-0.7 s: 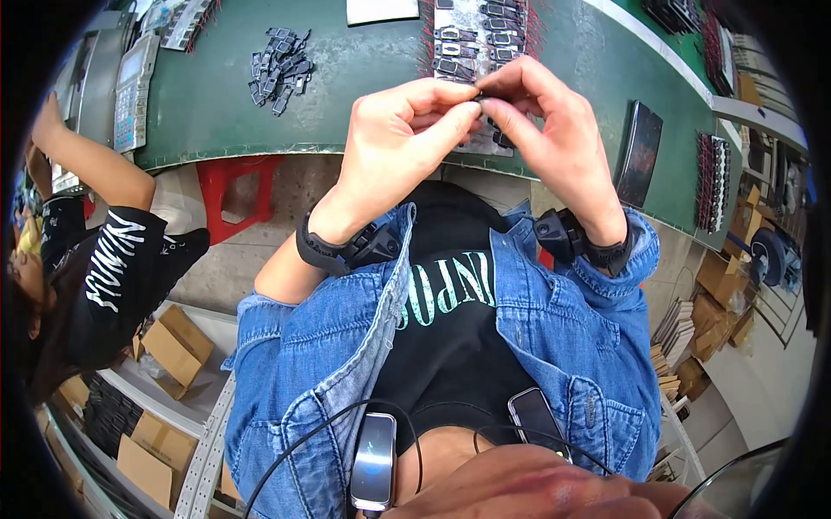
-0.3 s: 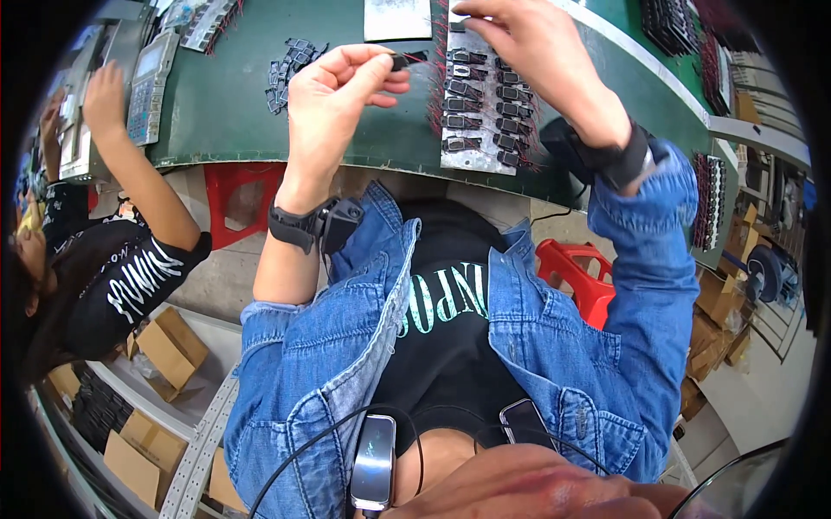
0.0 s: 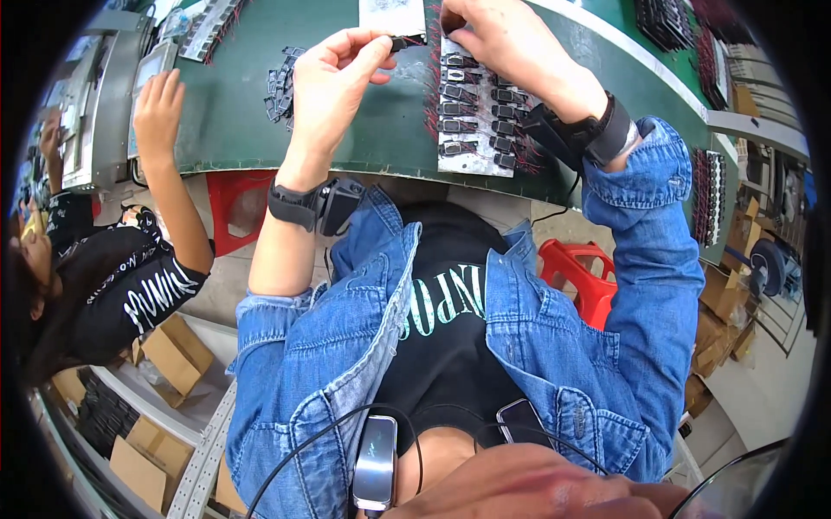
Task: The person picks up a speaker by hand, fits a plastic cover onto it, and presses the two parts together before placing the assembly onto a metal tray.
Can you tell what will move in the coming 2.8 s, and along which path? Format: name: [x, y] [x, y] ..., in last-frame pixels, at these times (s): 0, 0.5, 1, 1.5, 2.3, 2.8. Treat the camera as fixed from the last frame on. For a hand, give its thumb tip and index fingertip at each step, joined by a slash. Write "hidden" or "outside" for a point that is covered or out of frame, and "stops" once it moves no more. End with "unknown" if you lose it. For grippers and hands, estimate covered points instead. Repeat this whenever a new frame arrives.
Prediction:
black speaker with plastic cover fitted: [399, 43] [389, 14] [450, 39] [454, 47] stops
small black speaker with wires: [477, 37] [523, 33] [575, 34] [603, 96] [550, 102] [470, 104]
left hand: [388, 41]/[391, 35] [375, 16]/[378, 11] [435, 39]/[433, 30] [301, 87]/[298, 78] [319, 80]/[317, 78] [450, 79]/[458, 58]
right hand: [462, 32]/[460, 24] [459, 21]/[456, 11] [591, 40]/[579, 20] [612, 105]/[608, 84] [562, 110]/[554, 94] [487, 115]/[480, 97]

